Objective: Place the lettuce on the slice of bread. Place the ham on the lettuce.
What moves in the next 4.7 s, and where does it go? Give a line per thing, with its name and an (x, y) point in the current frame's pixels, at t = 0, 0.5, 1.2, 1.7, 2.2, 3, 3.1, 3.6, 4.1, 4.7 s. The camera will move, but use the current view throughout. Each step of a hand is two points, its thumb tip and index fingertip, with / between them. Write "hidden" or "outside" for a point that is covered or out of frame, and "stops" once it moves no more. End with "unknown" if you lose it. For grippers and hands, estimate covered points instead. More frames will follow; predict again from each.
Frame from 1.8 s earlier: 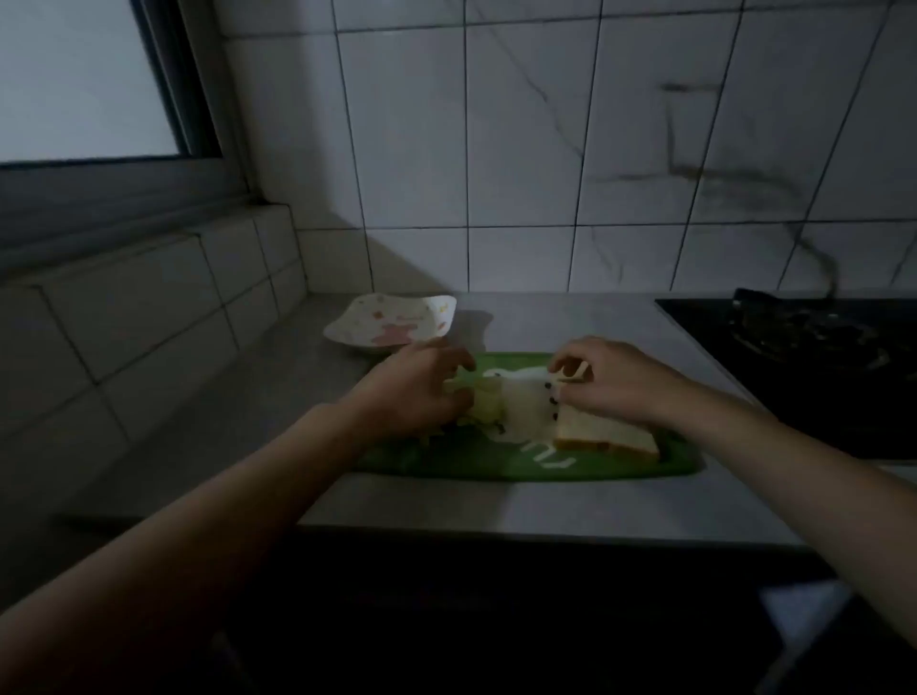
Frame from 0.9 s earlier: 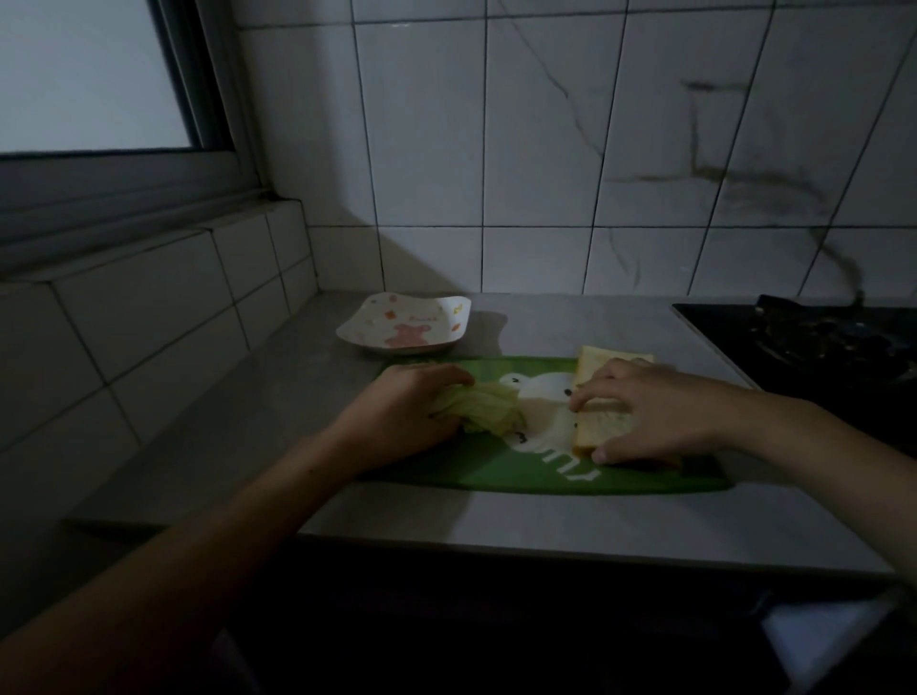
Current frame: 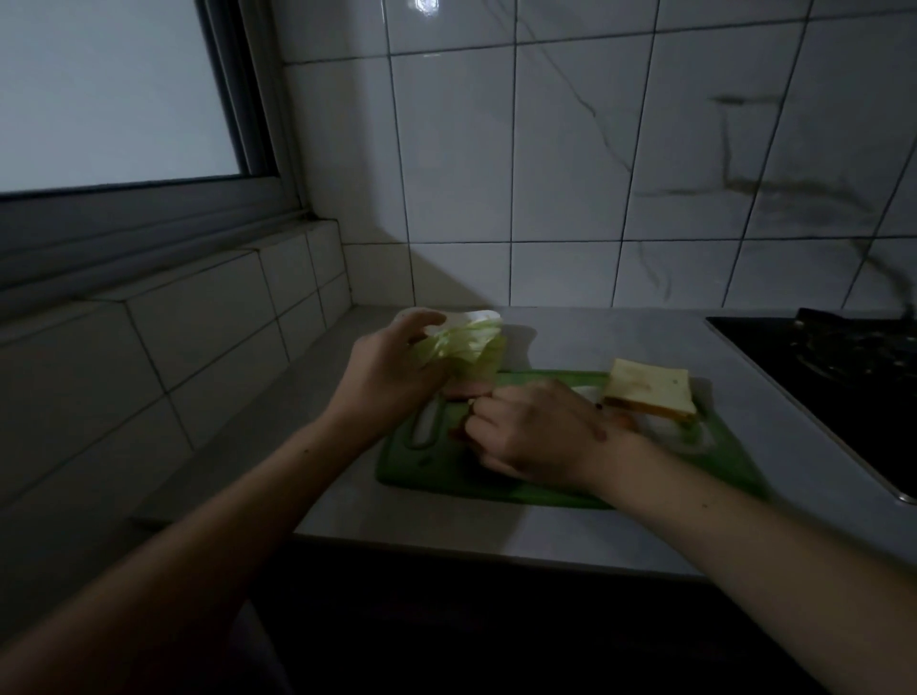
green lettuce leaf: (458, 347) (489, 360) (510, 403) (511, 427) (503, 431) (496, 429) stops
slice of white bread: (545, 436) (505, 451) stops
pink ham slice: (467, 388) (467, 388) (467, 388) (467, 388) (467, 388) (467, 388) (467, 388) (465, 381) (469, 379) (474, 335)
left hand: (447, 362)/(439, 317) (479, 372)/(476, 324) (508, 416)/(518, 366) (493, 415)/(512, 404) (495, 401)/(506, 390) (480, 372)/(489, 375) (462, 350)/(469, 352) (461, 387)/(465, 373) (470, 394)/(474, 375) (462, 331)/(467, 326)
right hand: (473, 439)/(489, 433) (547, 359)/(565, 386) (525, 392)/(516, 357) (521, 420)/(515, 399) (510, 409)/(497, 393) (497, 381)/(492, 391) (496, 357)/(487, 364) (483, 386)/(468, 377) (487, 385)/(479, 387) (493, 329)/(485, 321)

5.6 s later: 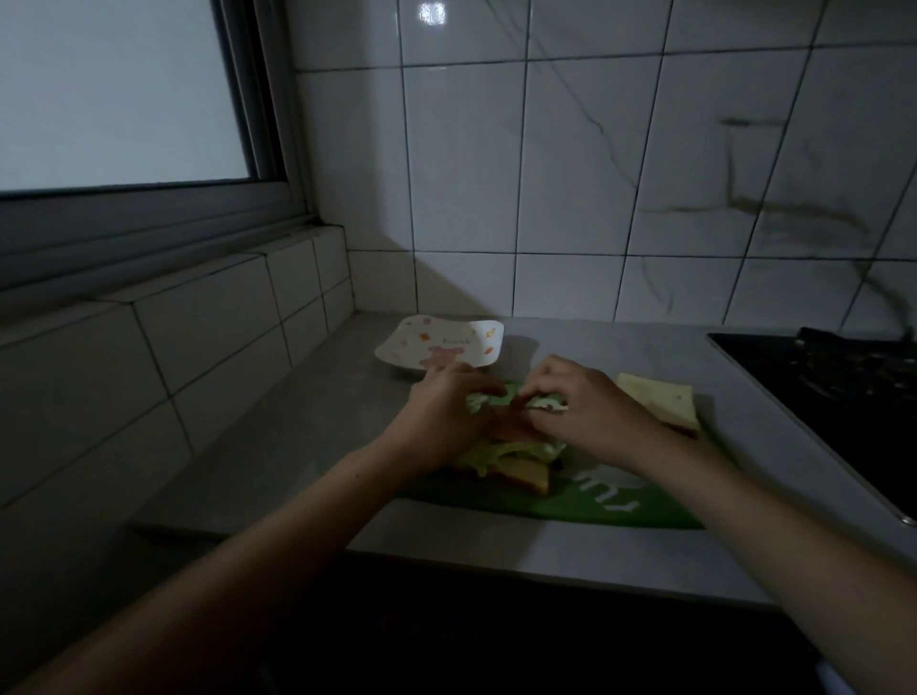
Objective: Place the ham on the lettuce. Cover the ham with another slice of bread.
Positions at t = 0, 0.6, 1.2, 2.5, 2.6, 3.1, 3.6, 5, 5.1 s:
slice of white bread: (659, 401) (659, 401) (656, 399) (556, 359) (525, 365) (500, 403) (501, 422) (508, 447) (507, 446)
left hand: (507, 408)/(506, 396) (507, 432)/(514, 421) (583, 364)/(594, 353) (521, 350)/(522, 334) (493, 353)/(494, 335) (469, 395)/(471, 377) (475, 406)/(477, 390) (502, 436)/(504, 425) (504, 434)/(500, 425)
right hand: (523, 414)/(512, 401) (513, 434)/(508, 426) (639, 364)/(629, 362) (601, 355)/(588, 335) (571, 364)/(557, 347) (538, 384)/(529, 373) (530, 401)/(525, 400) (508, 439)/(524, 438) (509, 438)/(525, 438)

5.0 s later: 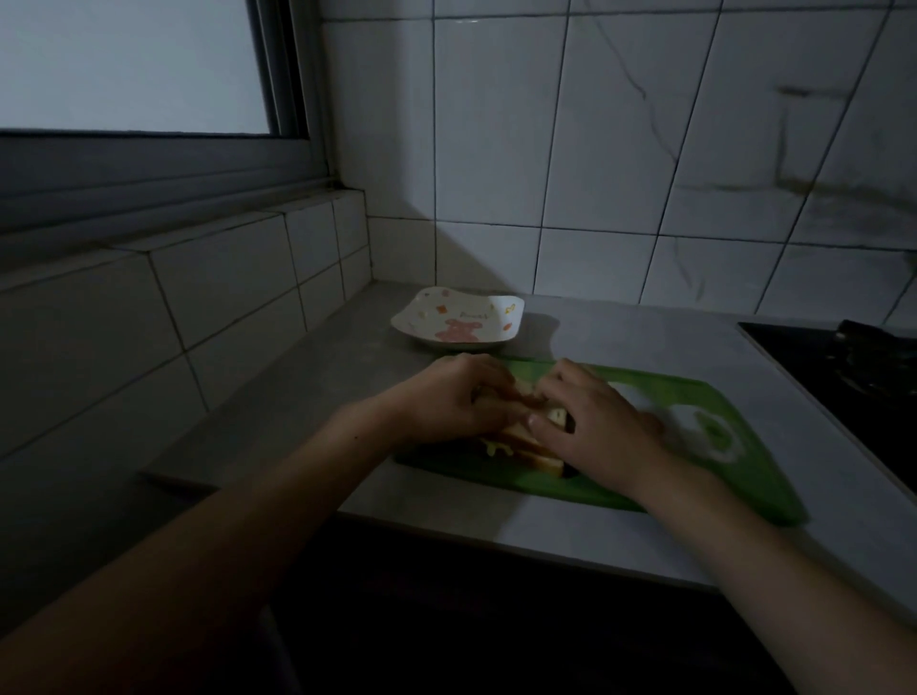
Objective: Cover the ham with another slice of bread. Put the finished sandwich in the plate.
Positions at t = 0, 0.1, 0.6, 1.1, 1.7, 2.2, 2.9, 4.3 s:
green lettuce leaf: (499, 447) (499, 447) (499, 447) (499, 447) (508, 438) (525, 429) (514, 358) (461, 338)
slice of white bread: (530, 460) (530, 460) (530, 460) (530, 460) (522, 453) (521, 447) (487, 376) hidden
slice of white bread: (524, 423) (523, 422) (520, 414) (522, 407) (518, 403) (516, 398) (487, 325) (460, 312)
left hand: (519, 411)/(521, 401) (522, 410)/(517, 401) (518, 389)/(525, 375) (498, 369)/(509, 356) (468, 405)/(469, 387) (487, 396)/(484, 399) (462, 321)/(445, 317) (444, 303)/(424, 292)
right hand: (525, 415)/(542, 415) (526, 414)/(542, 415) (534, 395)/(530, 386) (554, 374)/(550, 372) (527, 377)/(525, 386) (528, 378)/(525, 387) (512, 320)/(510, 332) (469, 309)/(483, 311)

